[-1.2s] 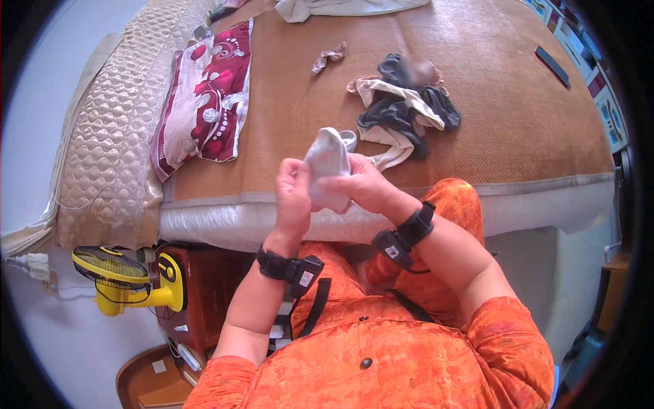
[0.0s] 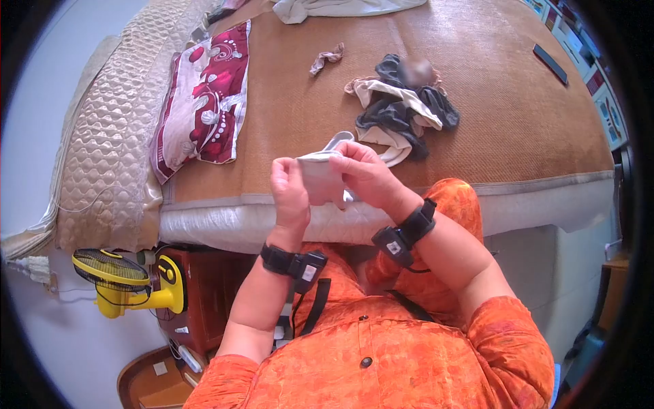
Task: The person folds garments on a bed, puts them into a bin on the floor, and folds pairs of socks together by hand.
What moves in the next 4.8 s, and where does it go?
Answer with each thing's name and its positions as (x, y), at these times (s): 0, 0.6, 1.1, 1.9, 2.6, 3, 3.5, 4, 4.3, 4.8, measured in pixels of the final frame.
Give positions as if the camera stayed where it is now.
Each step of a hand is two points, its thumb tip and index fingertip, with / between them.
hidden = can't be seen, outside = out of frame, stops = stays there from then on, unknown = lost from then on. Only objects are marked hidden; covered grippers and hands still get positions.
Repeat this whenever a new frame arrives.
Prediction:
white sock with red and yellow cuff design: (323, 179) (326, 183) (315, 259) (338, 236) (310, 168) (315, 163) (293, 227) (313, 219) (311, 221) (324, 202)
white sock with red and yellow cuff design: (339, 140) (339, 140) (339, 140) (339, 140) (339, 140) (290, 165) (251, 254) (304, 252) (326, 246) (335, 218)
left hand: (296, 160)/(298, 164) (298, 158)/(302, 162) (300, 342)/(293, 315) (331, 266)/(332, 258) (302, 199)/(298, 186) (301, 187)/(303, 176) (281, 232)/(286, 210) (293, 215)/(287, 187) (299, 197)/(288, 166) (314, 191)/(317, 173)
right hand: (335, 153)/(337, 161) (343, 143)/(341, 147) (349, 285)/(341, 266) (349, 217)/(358, 204) (352, 139)/(348, 136) (351, 137)/(345, 130) (296, 216)/(302, 210) (313, 219)/(304, 197) (315, 218)/(313, 206) (323, 166)/(321, 174)

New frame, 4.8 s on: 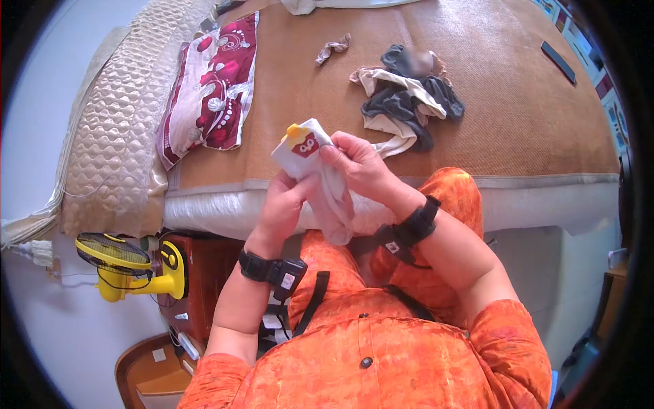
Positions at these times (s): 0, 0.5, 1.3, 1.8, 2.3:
white sock with red and yellow cuff design: (323, 184) (319, 171) (311, 157) (300, 150) (303, 155)
white sock with red and yellow cuff design: (327, 189) (323, 176) (315, 162) (303, 153) (306, 159)
left hand: (314, 172)/(317, 156) (308, 152)/(310, 141) (293, 137)/(296, 128) (280, 139)/(283, 129) (277, 137)/(280, 127)
right hand: (323, 148)/(321, 156) (324, 153)/(316, 163) (343, 130)/(339, 137) (317, 162)/(318, 165) (330, 159)/(332, 161)

